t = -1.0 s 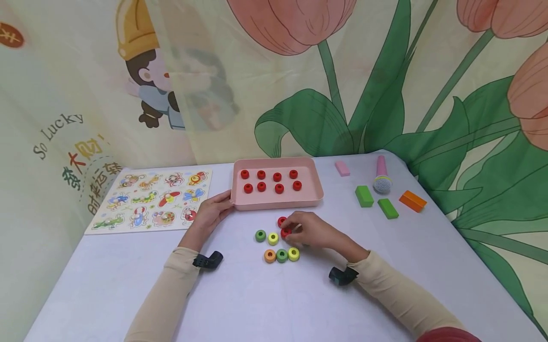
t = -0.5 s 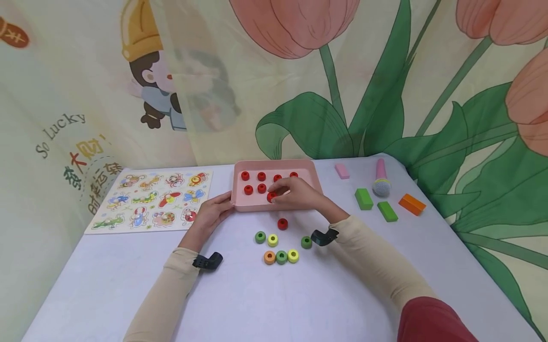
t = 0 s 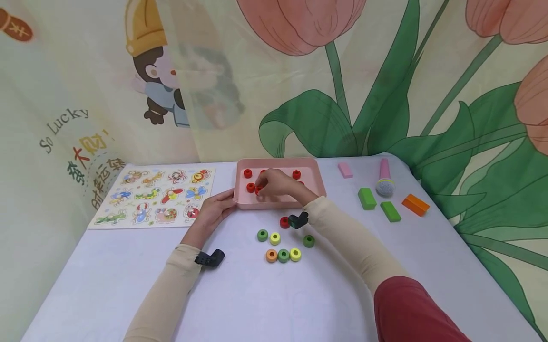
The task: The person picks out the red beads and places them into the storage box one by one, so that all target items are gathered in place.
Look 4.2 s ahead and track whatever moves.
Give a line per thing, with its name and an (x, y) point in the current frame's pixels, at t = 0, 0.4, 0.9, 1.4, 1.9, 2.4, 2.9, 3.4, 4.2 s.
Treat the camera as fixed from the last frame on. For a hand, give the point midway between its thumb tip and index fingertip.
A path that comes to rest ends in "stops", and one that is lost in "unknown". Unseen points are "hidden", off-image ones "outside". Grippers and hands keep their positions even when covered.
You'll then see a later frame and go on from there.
red bead: (284, 222) (284, 222) (284, 222) (284, 222) (284, 222) (284, 222) (286, 221) (292, 198) (293, 193)
right hand: (255, 192) (254, 195) (254, 196) (265, 191) (283, 211) (280, 225) (282, 223) (290, 200) (290, 195)

